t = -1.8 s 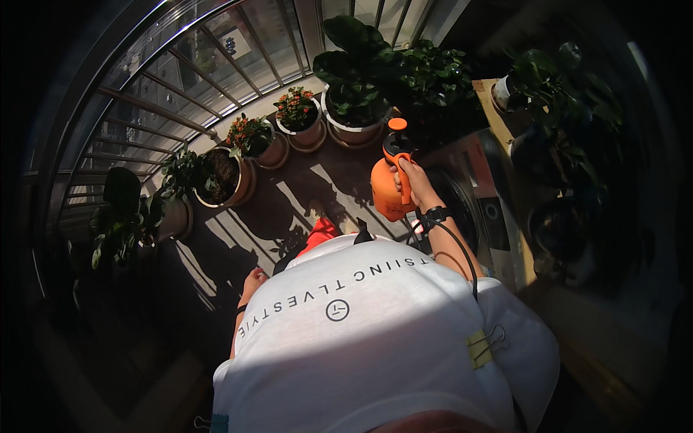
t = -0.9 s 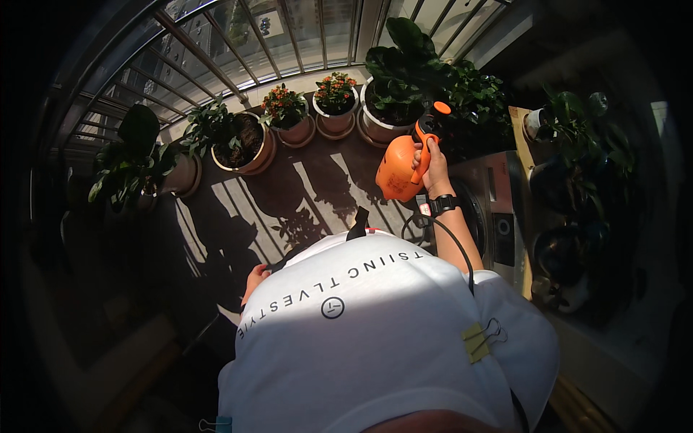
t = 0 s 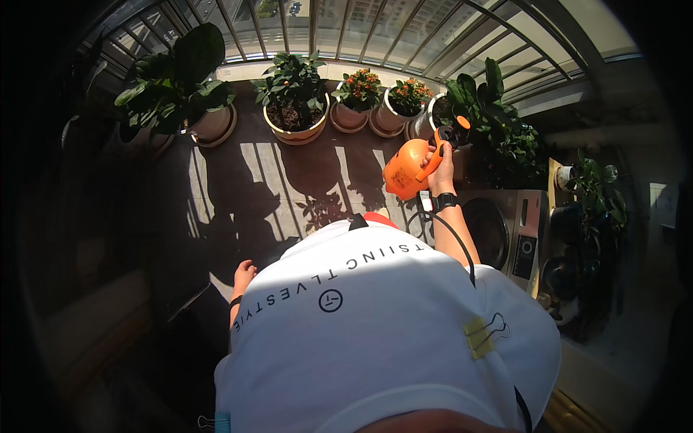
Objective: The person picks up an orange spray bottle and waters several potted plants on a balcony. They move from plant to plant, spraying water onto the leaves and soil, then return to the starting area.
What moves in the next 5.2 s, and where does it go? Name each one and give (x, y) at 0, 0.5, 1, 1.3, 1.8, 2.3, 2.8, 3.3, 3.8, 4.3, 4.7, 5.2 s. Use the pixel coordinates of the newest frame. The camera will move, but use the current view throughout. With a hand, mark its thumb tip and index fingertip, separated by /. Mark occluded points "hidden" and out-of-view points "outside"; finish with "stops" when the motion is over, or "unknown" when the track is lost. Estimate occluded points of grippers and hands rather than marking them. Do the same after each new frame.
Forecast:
orange pump spray bottle: (417, 163) (314, 130) (205, 99) (203, 77) (211, 104) (154, 146) (175, 150) (207, 134) (194, 114) (188, 85) (179, 78) (204, 85)
left hand: (252, 266)/(251, 259) (257, 284)/(254, 280) (249, 276)/(246, 274) (243, 254)/(240, 253) (229, 277)/(227, 274) (202, 294)/(200, 291) (215, 308)/(215, 304) (188, 288)/(187, 283) (178, 259)/(177, 256) (204, 276)/(203, 273) (211, 269)/(210, 266) (216, 272)/(214, 270)
right hand: (449, 143)/(431, 148) (325, 108)/(321, 124) (202, 78)/(204, 88) (203, 49)/(200, 61) (204, 80)/(205, 93) (147, 117)/(151, 130) (165, 117)/(171, 130) (204, 111)/(207, 123) (193, 88)/(196, 103) (186, 50)/(187, 64) (176, 44)/(176, 57) (199, 46)/(199, 58)

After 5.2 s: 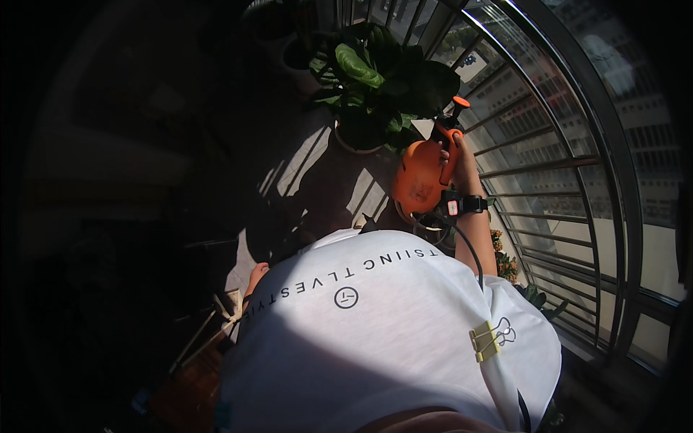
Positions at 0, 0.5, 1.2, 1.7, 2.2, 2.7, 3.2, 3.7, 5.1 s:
orange pump spray bottle: (426, 169) (417, 192) (407, 200) (367, 204) (293, 159) (285, 126) (287, 95) (262, 110) (382, 83)
left hand: (269, 269)/(268, 262) (269, 257)/(268, 251) (268, 267)/(267, 260) (241, 261)/(241, 254) (212, 277)/(211, 271) (206, 245)/(207, 240) (193, 183)/(195, 179) (173, 148)/(176, 146) (217, 145)/(220, 141)
right hand: (459, 133)/(445, 135) (432, 169)/(423, 180) (416, 182)/(410, 183) (371, 193)/(366, 196) (318, 152)/(312, 147) (305, 114)/(297, 117) (302, 91)/(296, 94) (287, 96)/(282, 106) (426, 47)/(411, 66)

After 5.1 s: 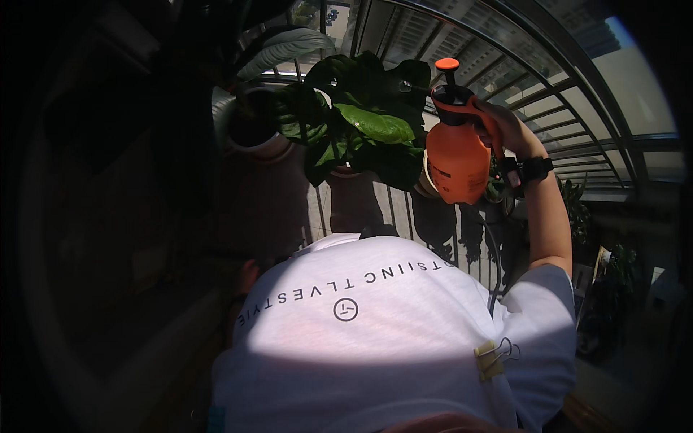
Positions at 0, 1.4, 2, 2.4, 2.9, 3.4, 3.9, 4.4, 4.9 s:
orange pump spray bottle: (458, 148) (282, 216) (249, 177) (268, 157) (294, 131) (248, 204) (279, 219) (307, 249) (354, 245)
left hand: (256, 267)/(253, 260) (195, 305)/(193, 298) (209, 308)/(207, 303) (204, 294)/(204, 288) (206, 298)/(206, 292) (200, 298)/(201, 293) (199, 298)/(200, 292) (196, 286)/(198, 280) (225, 241)/(228, 228)
right hand: (480, 100)/(471, 120) (300, 189)/(292, 195) (267, 165)/(268, 164) (320, 194)/(321, 194) (278, 177)/(280, 175) (253, 179)/(254, 177) (290, 204)/(290, 201) (327, 240)/(321, 239) (396, 241)/(379, 239)

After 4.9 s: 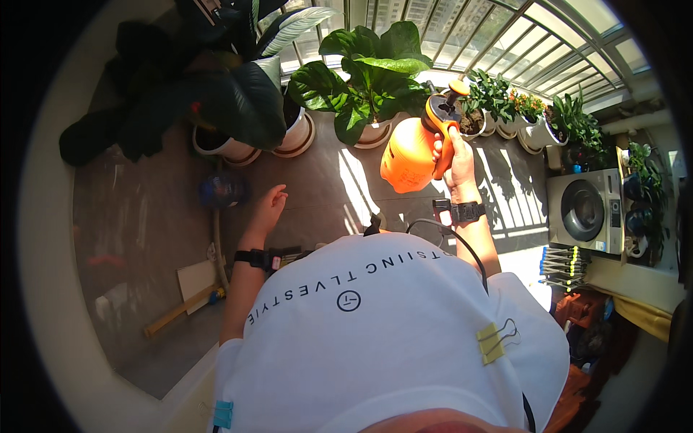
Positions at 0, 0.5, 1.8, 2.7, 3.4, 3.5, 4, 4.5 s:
orange pump spray bottle: (418, 148) (437, 171) (412, 184) (406, 188) (407, 183) (410, 180) (409, 180) (413, 186)
left hand: (284, 200)/(285, 189) (316, 201)/(317, 191) (405, 156)/(398, 150) (398, 166)/(391, 158) (403, 149)/(397, 144) (401, 119)/(400, 118) (417, 138)/(418, 134) (408, 166)/(411, 158)
right hand: (453, 129)/(437, 137) (450, 152)/(442, 157) (410, 176)/(405, 186) (399, 187)/(391, 190) (401, 187)/(389, 188) (399, 184)/(389, 188) (402, 182)/(392, 190) (405, 187)/(396, 192)

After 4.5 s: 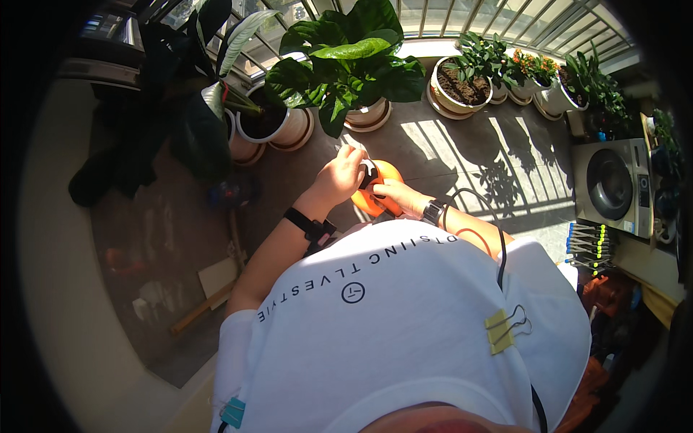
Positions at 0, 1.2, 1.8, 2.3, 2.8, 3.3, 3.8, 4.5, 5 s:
orange pump spray bottle: (377, 186) (371, 200) (343, 216) (323, 227) (330, 225) (371, 153) (378, 140) hidden hidden
left hand: (364, 168)/(366, 158) (364, 167)/(366, 159) (342, 161)/(340, 160) (321, 158)/(317, 155) (335, 184)/(334, 169) (318, 249)/(314, 239) (333, 275)/(335, 274) (346, 283)/(348, 283) (347, 281)/(347, 280)
right hand: (371, 188)/(366, 192) (374, 189)/(372, 194) (354, 199)/(351, 202) (352, 204)/(354, 216) (346, 201)/(345, 209) (376, 141)/(377, 146) (382, 119)/(381, 128) (384, 104)/(383, 107) (381, 116)/(381, 124)

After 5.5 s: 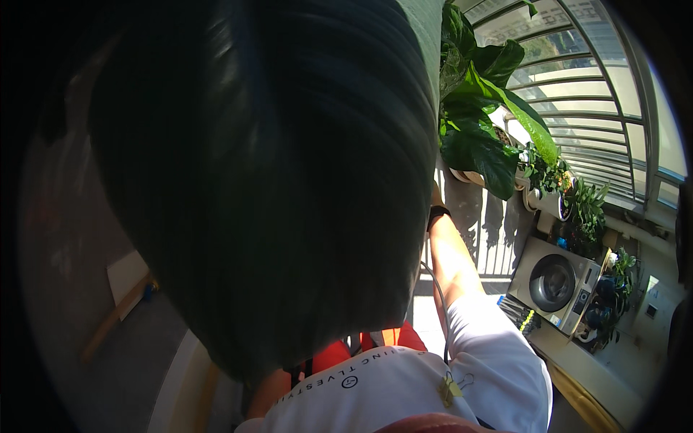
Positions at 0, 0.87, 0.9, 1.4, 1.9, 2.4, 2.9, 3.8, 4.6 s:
orange pump spray bottle: hidden (422, 184) (421, 184) (399, 191) (385, 188) (407, 187) (391, 181) (400, 182) (414, 188)
left hand: (305, 331)/(305, 327) (300, 333)/(300, 329) (300, 332)/(300, 328) (295, 312)/(296, 307) (308, 257)/(306, 250) (367, 165)/(367, 164) (390, 97)/(396, 99) (389, 129)/(392, 131) (303, 328)/(298, 321)
right hand: (423, 168)/(414, 171) (444, 161)/(433, 164) (444, 161)/(433, 165) (422, 175)/(410, 178) (411, 177)/(398, 177) (426, 182)/(419, 179) (402, 172)/(391, 172) (414, 171)/(406, 170) (434, 173)/(421, 177)

